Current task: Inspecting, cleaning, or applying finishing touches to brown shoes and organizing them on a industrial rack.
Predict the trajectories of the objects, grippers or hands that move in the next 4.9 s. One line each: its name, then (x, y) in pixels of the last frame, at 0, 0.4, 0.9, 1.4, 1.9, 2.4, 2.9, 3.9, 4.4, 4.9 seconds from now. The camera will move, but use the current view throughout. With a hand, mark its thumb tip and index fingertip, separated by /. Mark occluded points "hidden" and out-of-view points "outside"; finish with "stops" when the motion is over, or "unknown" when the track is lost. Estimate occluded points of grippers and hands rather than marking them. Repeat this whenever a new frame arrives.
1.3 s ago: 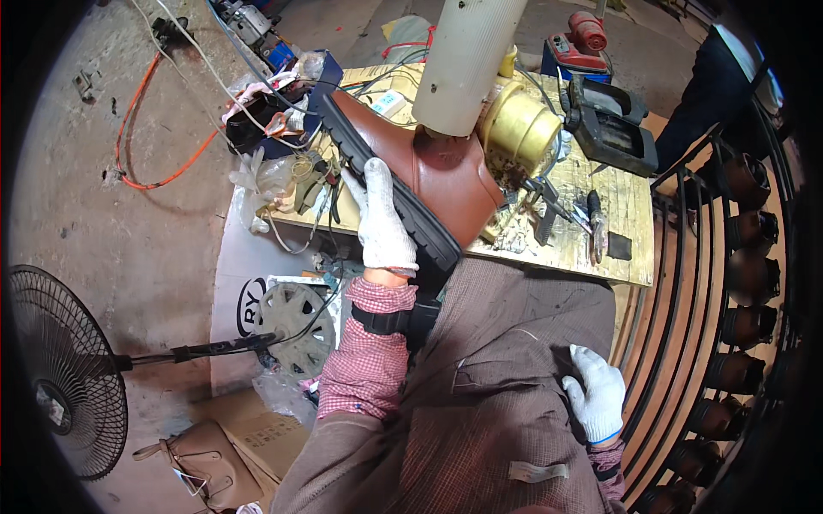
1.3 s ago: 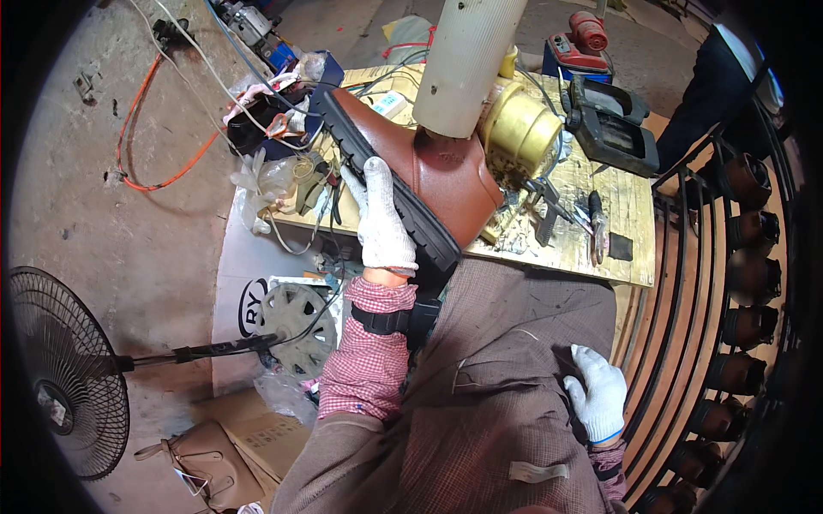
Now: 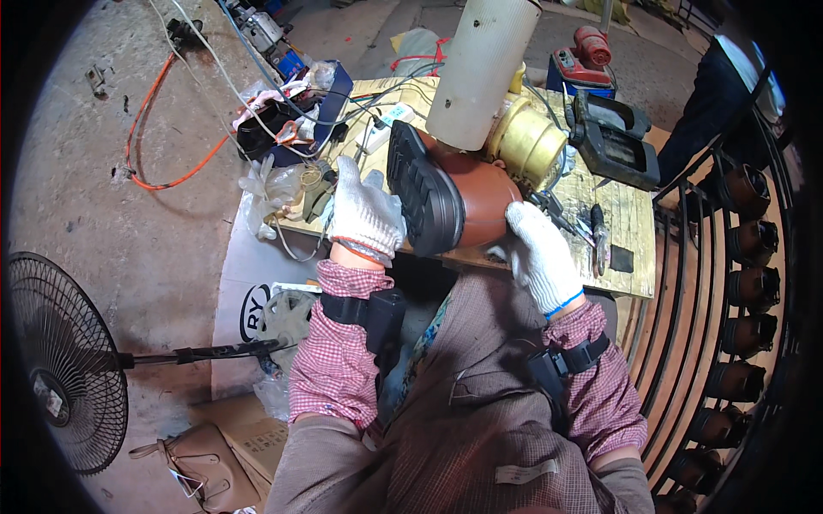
brown leather boot: (450, 193) (449, 191) (447, 253) (435, 286) (463, 314) (480, 326) (461, 306) (425, 248) (387, 247) (411, 255)
metal torch gun with blue hose: (550, 208) (550, 208) (550, 208) (555, 221) (595, 267) (587, 306) (541, 369) (523, 353) (540, 278) (530, 312)
left hand: (344, 153)/(404, 161) (348, 155)/(398, 163) (364, 251)/(436, 240) (411, 269)/(444, 260) (442, 325)/(457, 299) (482, 341)/(487, 310) (476, 329)/(479, 303) (387, 264)/(403, 249) (365, 267)/(376, 250) (372, 277)/(387, 255)
right hand: (516, 211)/(499, 207) (516, 201)/(497, 194) (477, 360)/(481, 328) (556, 247)/(571, 217) (580, 284)/(559, 266) (555, 320)/(569, 298) (518, 373)/(526, 368) (505, 364)/(509, 353) (528, 290)/(542, 249) (511, 330)/(526, 284)

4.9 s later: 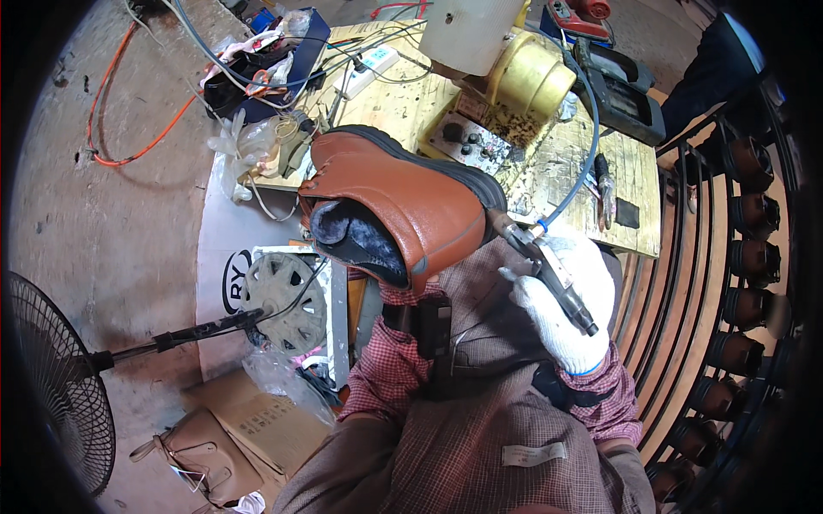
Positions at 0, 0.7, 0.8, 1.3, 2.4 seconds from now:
brown leather boot: (399, 206) (400, 200) (404, 198) (345, 211) (565, 262)
metal torch gun with blue hose: (543, 267) (520, 303) (521, 302) (576, 201) (612, 196)
left hand: (358, 232)/(373, 208) (387, 239)/(389, 210) (392, 235)/(391, 207) (314, 256)/(345, 218) (486, 239)/(529, 205)
right hand: (519, 288)/(535, 235) (506, 313)/(513, 287) (500, 309)/(511, 293) (558, 211)/(554, 191) (563, 381)/(553, 357)

